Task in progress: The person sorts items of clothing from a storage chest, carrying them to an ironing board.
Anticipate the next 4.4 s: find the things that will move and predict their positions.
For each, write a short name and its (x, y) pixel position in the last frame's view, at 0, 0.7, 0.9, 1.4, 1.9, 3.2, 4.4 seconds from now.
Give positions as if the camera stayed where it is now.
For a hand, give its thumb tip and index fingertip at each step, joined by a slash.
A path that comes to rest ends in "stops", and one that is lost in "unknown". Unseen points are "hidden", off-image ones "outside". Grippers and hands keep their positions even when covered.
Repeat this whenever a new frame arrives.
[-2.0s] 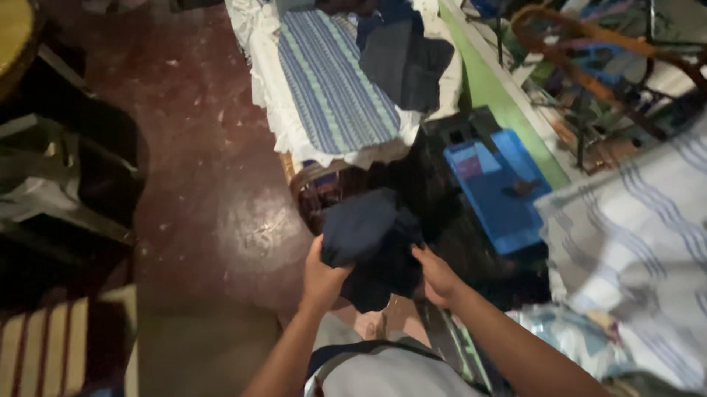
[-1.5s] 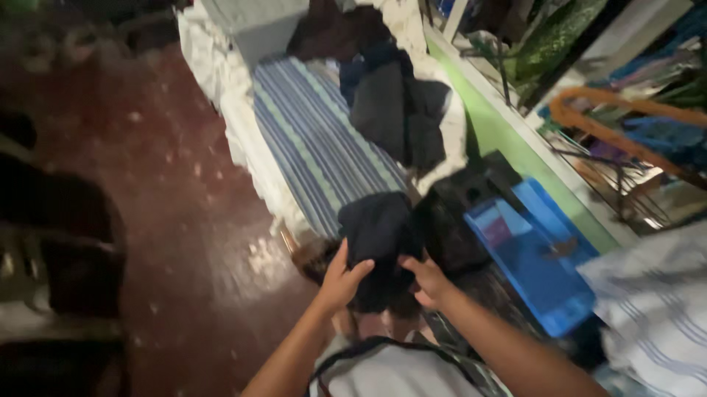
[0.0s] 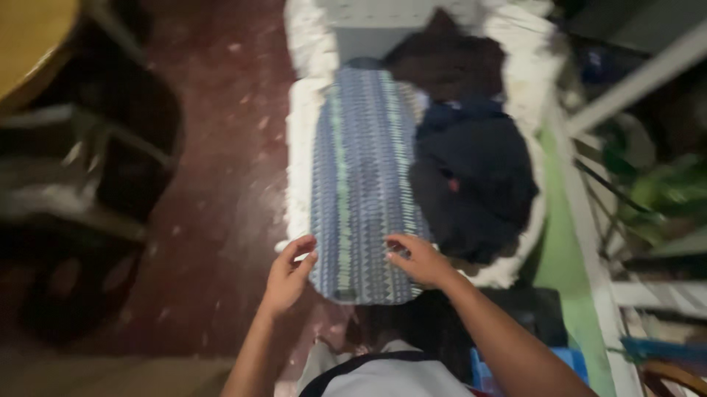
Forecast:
left hand: (313, 256)/(312, 240) outside outside outside outside outside outside
right hand: (390, 258)/(387, 241) outside outside outside outside outside outside

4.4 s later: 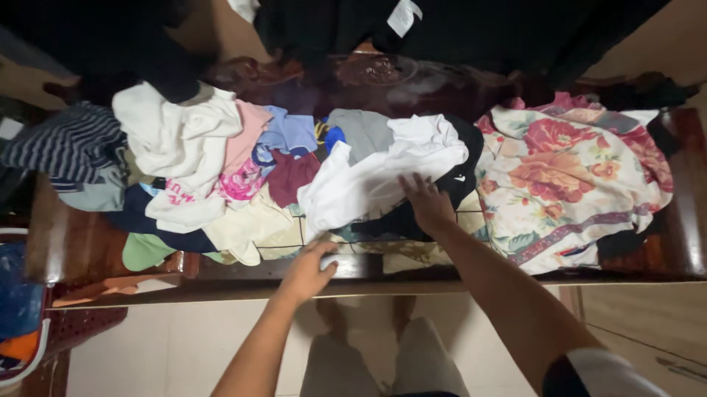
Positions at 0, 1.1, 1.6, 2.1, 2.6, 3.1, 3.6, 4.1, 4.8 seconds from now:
bright white garment: (376, 176) (175, 157) (294, 194) (289, 208) (291, 200) (287, 197) (286, 204) (288, 201) (288, 211)
plain black garment: (403, 218) (297, 175) (299, 153) (311, 162) stops
gray garment: (360, 130) (360, 130) (360, 130) (375, 137) (467, 173) (473, 208) stops
royal blue jersey: (334, 137) (334, 137) (334, 137) (334, 137) (334, 137) (334, 137) (423, 125) (437, 129) (437, 129)
black and yellow jersey: (320, 130) (320, 130) (320, 130) (320, 130) (320, 130) (349, 188) (448, 161) (418, 206) (418, 206)
striped number 31 jersey: hidden hidden hidden hidden hidden hidden (341, 145) (341, 145) (473, 136)
left hand: (336, 264)/(336, 246) (192, 215)/(167, 206) (291, 226)/(274, 205) (306, 252)/(300, 244) (343, 226)/(334, 208) (332, 235)/(327, 214) (317, 237)/(306, 221) (323, 247)/(311, 224) (311, 229)/(277, 231)
right hand: (420, 203)/(404, 178) (390, 232)/(385, 225) (375, 199)/(378, 188) (392, 151)/(397, 154) (466, 226)/(471, 211) (362, 203)/(354, 178) (501, 156)/(508, 156) (348, 215)/(350, 177) (412, 187)/(437, 155)

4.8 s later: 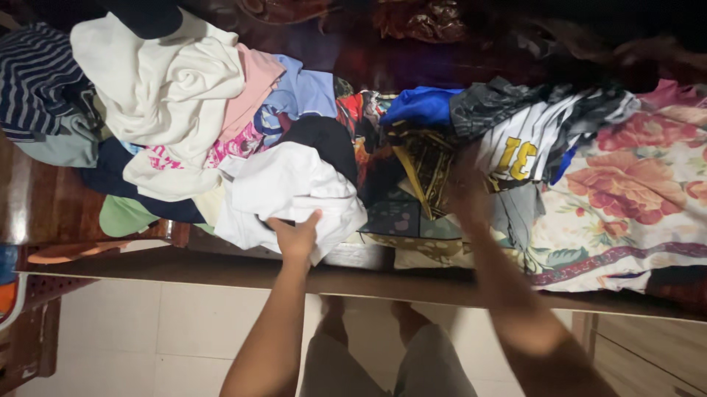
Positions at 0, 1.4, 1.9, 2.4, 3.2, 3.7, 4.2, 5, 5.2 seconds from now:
bright white garment: (289, 198) (466, 149) (468, 158) stops
striped number 31 jersey: (541, 132) (503, 94) (503, 94) (503, 94) hidden hidden hidden hidden hidden
black garment with red print: (359, 127) (359, 127) (338, 169) (399, 107) (467, 105) stops
camouflage-pattern garment: hidden hidden hidden (345, 91) (345, 91) (457, 105) (462, 118) stops
maroon garment: hidden (298, 146) (298, 146) (298, 146) (298, 146) (309, 144) (306, 148) (347, 113) (437, 83)
off-white garment: (160, 83) (160, 83) (160, 83) (160, 83) (160, 83) (160, 83) (160, 83) (160, 83) (173, 71)
light blue garment: (300, 92) (300, 92) (300, 92) (300, 92) (300, 92) (300, 92) (300, 92) (311, 73) (316, 87)
left hand: (315, 213)/(277, 209) (309, 216)/(300, 198) (291, 217)/(285, 200) (291, 212)/(289, 198) (290, 213)/(287, 197) (306, 179)/(305, 170) (291, 178)/(287, 163) (179, 110)/(97, 83) (174, 92)/(138, 79)
right hand: (442, 180)/(480, 144) (522, 168)/(517, 170) (340, 194)/(358, 176) (484, 106)/(472, 102) (329, 170)/(338, 171) (507, 122)/(496, 104) (369, 186)/(372, 180) (400, 96)/(401, 102) (495, 82)/(519, 71)

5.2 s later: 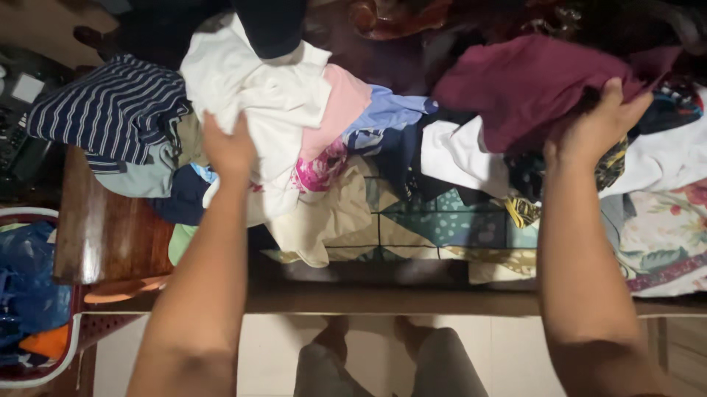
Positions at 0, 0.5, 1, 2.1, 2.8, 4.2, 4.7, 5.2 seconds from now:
maroon garment: (536, 90) (448, 133) (448, 133) (448, 133) (448, 133) hidden hidden hidden
off-white garment: (256, 99) (360, 153) (384, 142) (384, 142) (384, 142) hidden hidden hidden
white shirt with pink print: (289, 185) (289, 185) (270, 168) (232, 223) outside outside outside outside
left hand: (251, 120)/(214, 110) (333, 183)/(326, 162) (331, 205)/(334, 200) (286, 163)/(286, 112) (336, 355)/(362, 307) outside outside outside
right hand: (599, 84)/(621, 72) (408, 188)/(414, 163) (333, 194)/(328, 196) (421, 216)/(397, 202) (395, 360)/(389, 308) outside outside outside

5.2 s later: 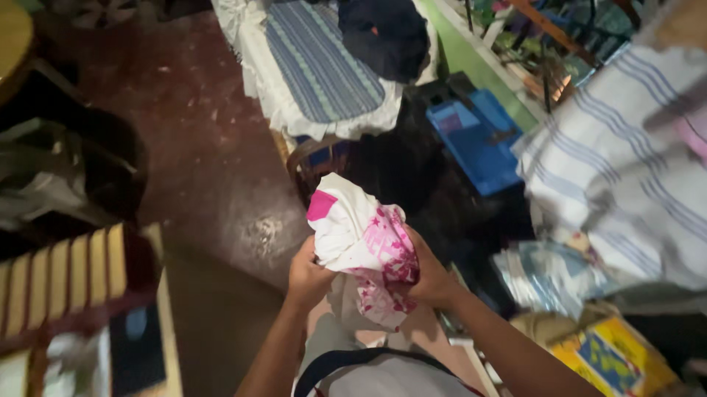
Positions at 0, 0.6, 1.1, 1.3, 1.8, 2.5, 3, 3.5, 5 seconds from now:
white shirt with pink print: (362, 245) (349, 89) (366, 48) (379, 32) outside outside hidden hidden hidden
left hand: (347, 255)/(338, 234) (333, 83)/(329, 67) (357, 36)/(351, 24) (368, 14)/(361, 4) (363, 19)/(361, 9) (244, 137)/(237, 131) (263, 250)/(248, 251) outside outside
right hand: (390, 290)/(402, 224) (370, 122)/(390, 86) (385, 69)/(398, 53) (403, 42)/(412, 33) (403, 38)/(408, 24) (321, 88)/(316, 81) (287, 160)/(271, 158) (296, 283)/(278, 292) outside

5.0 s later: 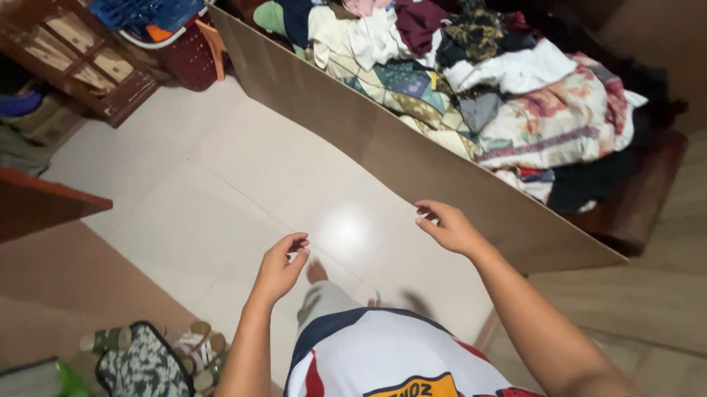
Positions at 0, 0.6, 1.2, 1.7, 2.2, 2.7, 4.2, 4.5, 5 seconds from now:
pale pink garment: (365, 6) (365, 6) (365, 6) (365, 6) (365, 6) outside (363, 76) (392, 174) (442, 348)
left hand: (306, 250)/(305, 236) (249, 116)/(253, 108) (291, 34)/(295, 30) (331, 26)/(335, 30) (349, 23)/(350, 27) outside (360, 60)/(378, 49) (386, 137)/(414, 140) (464, 277)/(478, 291)
right hand: (418, 220)/(418, 204) (372, 116)/(377, 107) (374, 49)/(377, 41) (359, 21)/(365, 15) (350, 22)/(356, 10) outside (344, 66)/(391, 51) (382, 164)/(408, 166) (428, 360)/(456, 383)

